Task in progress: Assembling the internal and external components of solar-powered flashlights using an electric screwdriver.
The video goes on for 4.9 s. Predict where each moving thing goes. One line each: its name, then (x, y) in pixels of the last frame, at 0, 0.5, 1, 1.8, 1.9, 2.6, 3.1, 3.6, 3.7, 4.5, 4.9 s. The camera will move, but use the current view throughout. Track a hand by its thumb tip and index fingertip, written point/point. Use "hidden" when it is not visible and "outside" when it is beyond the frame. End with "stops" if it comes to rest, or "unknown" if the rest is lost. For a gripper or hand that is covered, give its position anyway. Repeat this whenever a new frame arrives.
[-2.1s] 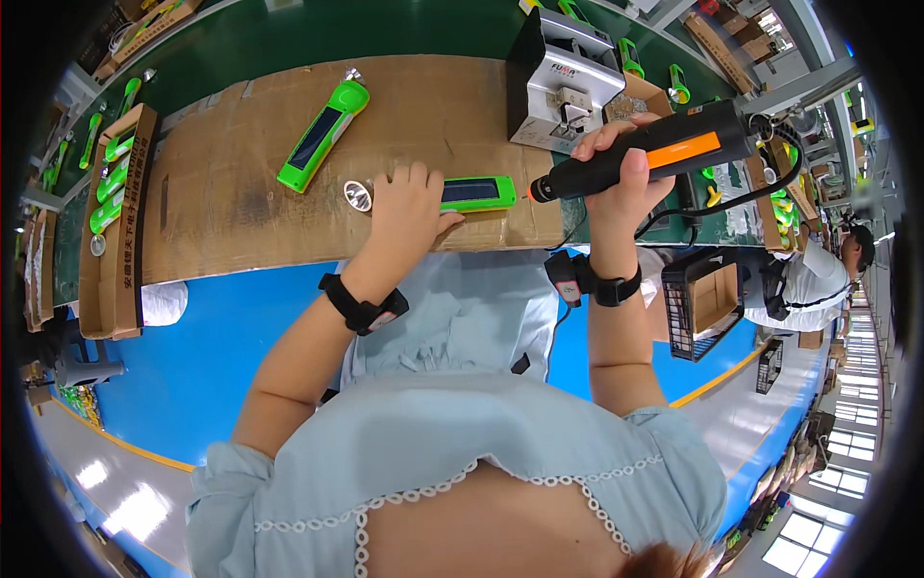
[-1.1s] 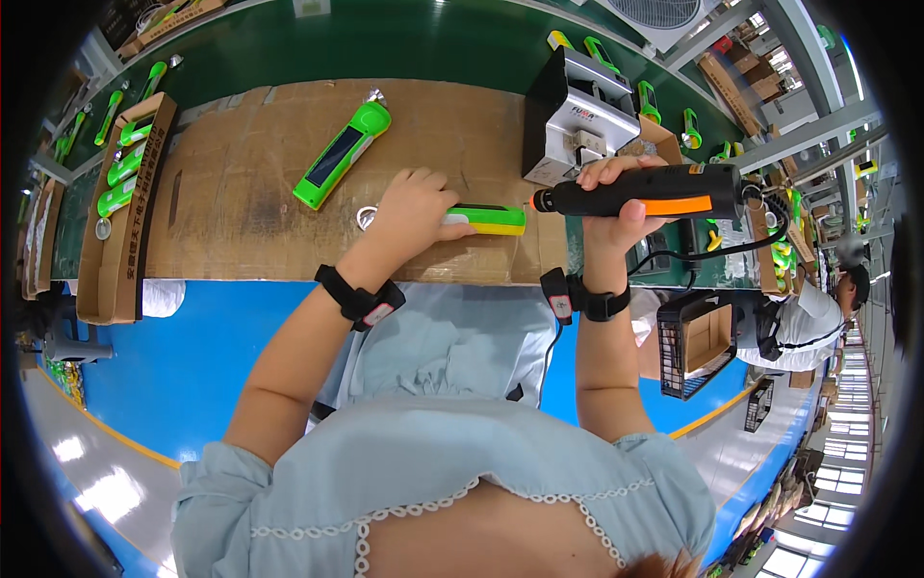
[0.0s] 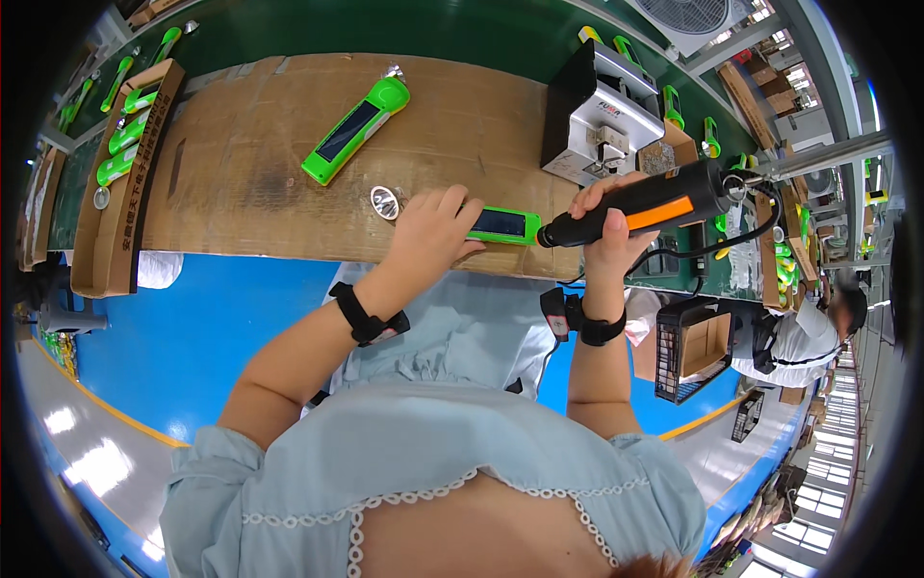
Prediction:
black and orange electric screwdriver: (638, 207) (642, 214) (718, 137) (735, 169) (724, 158) (695, 210) (703, 216) (702, 212) (696, 208) (637, 163) (644, 173)
left hand: (478, 247)/(479, 207) (525, 252)/(528, 221) (522, 247)/(527, 214) (523, 244)/(528, 215) (522, 244)/(527, 215) (539, 220)/(544, 211) (532, 215)/(534, 210) (529, 219)/(529, 209) (533, 225)/(528, 208) (537, 243)/(526, 214) (537, 243)/(526, 215)
right hand: (606, 209)/(619, 183) (639, 230)/(643, 180) (718, 109)/(728, 116) (737, 140)/(745, 141) (730, 128)/(740, 132) (704, 216)/(702, 169) (699, 208)/(706, 181) (694, 198)/(706, 181) (690, 197)/(701, 176) (612, 149)/(624, 139) (621, 163)/(633, 151)

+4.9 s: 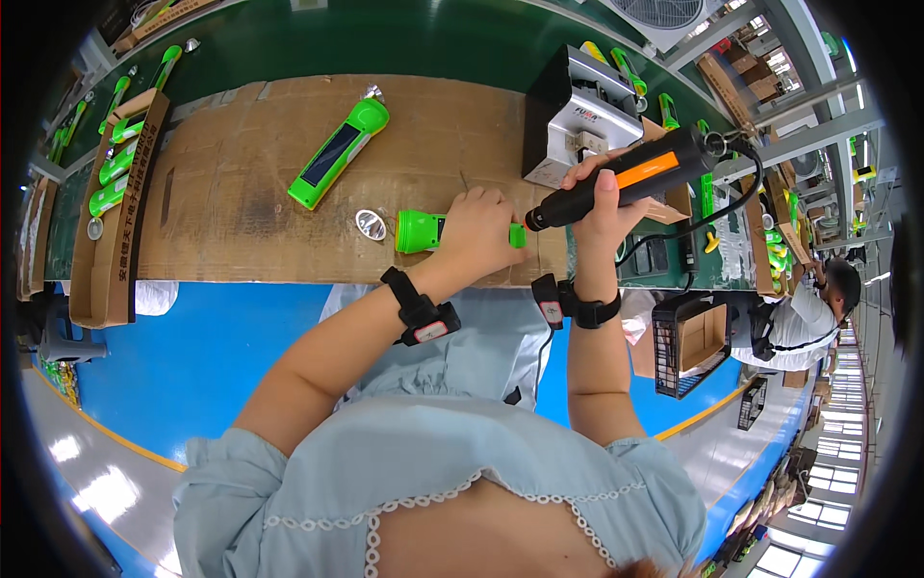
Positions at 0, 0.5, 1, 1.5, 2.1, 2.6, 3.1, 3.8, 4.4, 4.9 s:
black and orange electric screwdriver: (624, 176) (611, 167) (700, 145) (665, 142) (567, 189) (553, 185) (548, 187) (582, 174) (673, 118) (595, 155)
green solar flashlight: (459, 233) (459, 233) (475, 234) (486, 252) (428, 244) (419, 241) (424, 232) (442, 234) (468, 245) (455, 248)
left hand: (524, 252)/(511, 225) (524, 252)/(511, 223) (520, 248)/(507, 223) (465, 245)/(459, 206) (451, 253)/(448, 214) (452, 252)/(448, 213) (453, 254)/(447, 214) (443, 252)/(440, 208) (408, 252)/(425, 209) (416, 252)/(431, 209)
right hand: (599, 169)/(612, 155) (574, 169)/(583, 155) (684, 119)/(695, 123) (658, 111)/(659, 117) (542, 179)/(557, 141) (526, 172)/(546, 141) (491, 183)/(526, 156) (512, 181)/(543, 152) (653, 90)/(670, 103) (548, 149)/(570, 114)

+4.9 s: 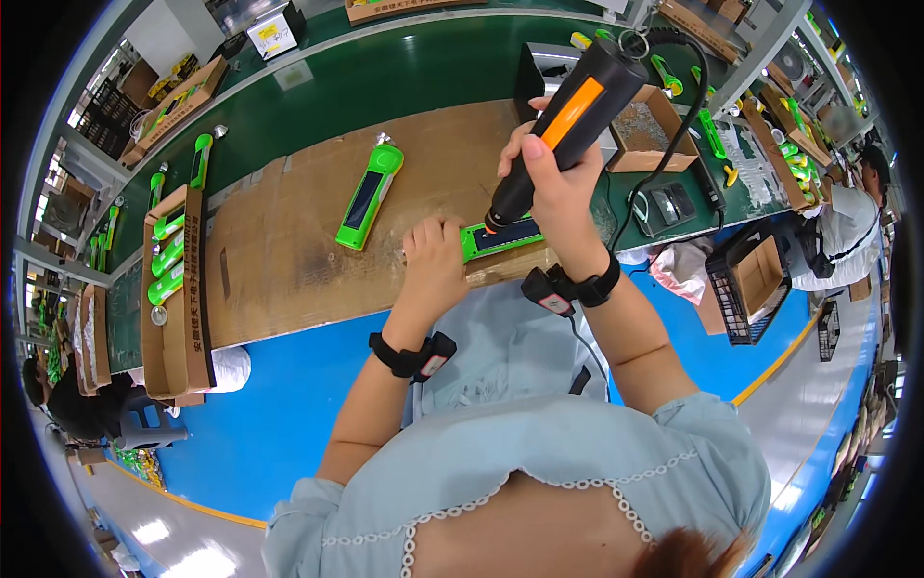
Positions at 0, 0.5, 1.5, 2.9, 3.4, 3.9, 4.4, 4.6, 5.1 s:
black and orange electric screwdriver: (566, 127) (511, 129) (653, 122) (637, 104) (624, 163) (602, 163) (642, 72) (626, 67) (606, 122)
green solar flashlight: (482, 240) (468, 238) (495, 222) (512, 57) stops
green solar flashlight: (368, 197) (368, 197) (368, 197) (477, 237) stops
left hand: (460, 264)/(462, 223) (457, 264)/(460, 224) (465, 267)/(450, 229) (493, 256)/(475, 224) (504, 247)/(484, 220) (510, 249)/(487, 223) (524, 242)/(510, 214) (531, 239)/(520, 212) (532, 241)/(523, 213)
right hand: (525, 136)/(535, 102) (466, 147)/(487, 119) (624, 137)/(622, 106) (612, 88)/(620, 86) (592, 167)/(603, 141) (563, 172)/(574, 155) (609, 61)/(630, 60) (593, 51)/(614, 54) (573, 121)/(585, 106)

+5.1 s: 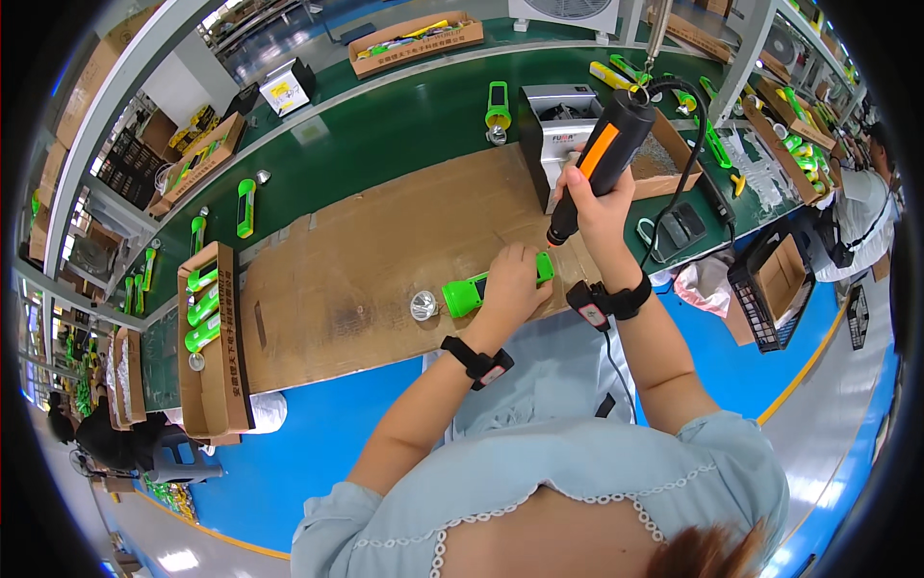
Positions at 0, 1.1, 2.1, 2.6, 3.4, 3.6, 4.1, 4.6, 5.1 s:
black and orange electric screwdriver: (599, 162) (658, 128) (513, 213) (502, 213) (620, 104) (607, 131) (520, 195) (492, 196) (485, 201)
left hand: (547, 281)/(536, 255) (549, 278)/(534, 253) (497, 298)/(476, 272) (495, 300)/(472, 271) (474, 309)/(466, 273) (476, 309)/(469, 272) (463, 313)/(470, 274) (467, 312)/(471, 271) (477, 309)/(472, 272)
right hand: (568, 166)/(578, 148) (621, 111)/(640, 108) (490, 216)/(502, 182) (461, 243)/(479, 204) (584, 92)/(605, 88) (577, 103)/(585, 111) (482, 196)/(495, 164) (454, 199)/(476, 177) (465, 200)/(473, 187)

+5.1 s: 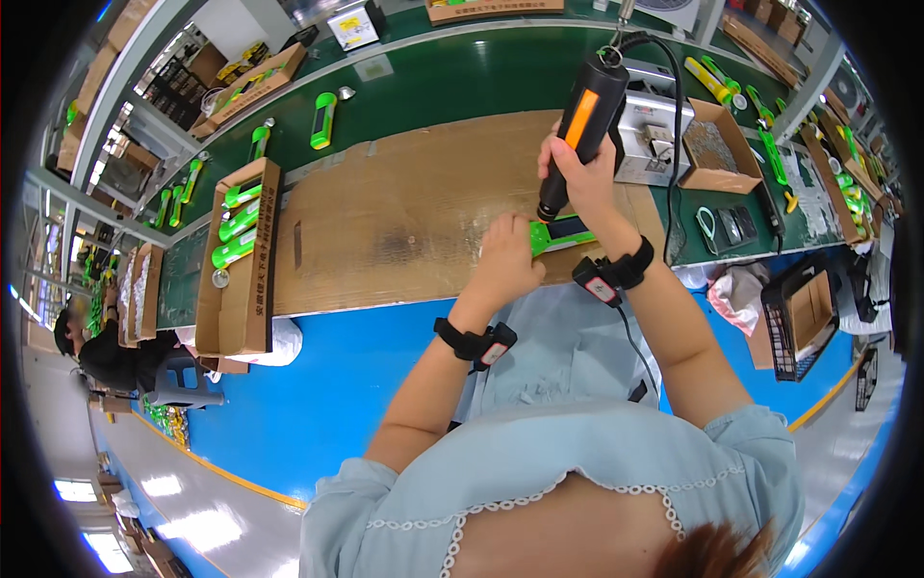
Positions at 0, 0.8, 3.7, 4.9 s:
black and orange electric screwdriver: (580, 133) (716, 167) (524, 22) (682, 53)
green solar flashlight: (549, 236) (521, 151) (558, 72) (558, 72)
green solar flashlight: (323, 120) (323, 120) (323, 120) (511, 202)
left hand: (531, 257)/(533, 219) (526, 180)/(500, 158) (239, 227)/(221, 237) (535, 246)/(533, 217)
right hand: (549, 137)/(556, 128) (618, 239)/(654, 187) (637, 264)/(631, 261) (686, 193)/(727, 148)

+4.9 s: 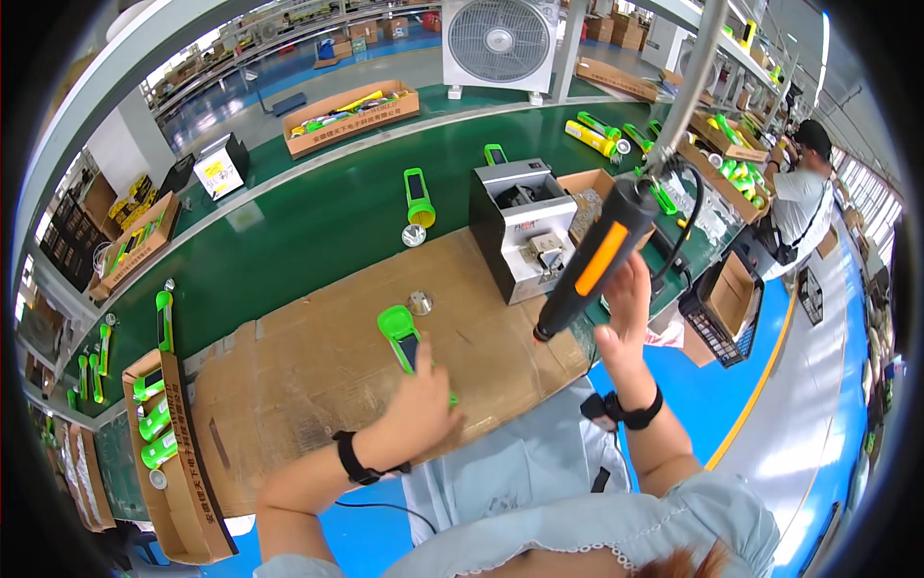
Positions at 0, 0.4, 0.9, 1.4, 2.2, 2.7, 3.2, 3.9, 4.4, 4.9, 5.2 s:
black and orange electric screwdriver: (595, 257) (591, 247) (628, 200) (603, 262) (619, 324) (600, 319) (589, 321) (561, 312) (564, 328) (581, 214) (556, 279)
green solar flashlight: (413, 353) (476, 396) (483, 393) (485, 377) (481, 374) (479, 374) (479, 371) (479, 370) (480, 368) (482, 371) (482, 375)
left hand: (451, 401)/(440, 373) (493, 419)/(494, 383) (466, 409)/(464, 380) (475, 394)/(469, 366) (473, 391)/(466, 364) (472, 389)/(464, 364) (472, 386)/(464, 361) (471, 388)/(464, 362) (470, 386)/(462, 360) (468, 392)/(464, 366) (471, 393)/(464, 370)
right hand: (594, 325)/(625, 244) (562, 258)/(573, 216) (596, 170)/(609, 170) (588, 224)/(590, 212) (586, 294)/(596, 261) (584, 293)/(593, 254) (577, 298)/(588, 257) (551, 306)/(564, 278) (579, 287)/(591, 260) (581, 168)/(600, 167) (589, 211)/(596, 203)

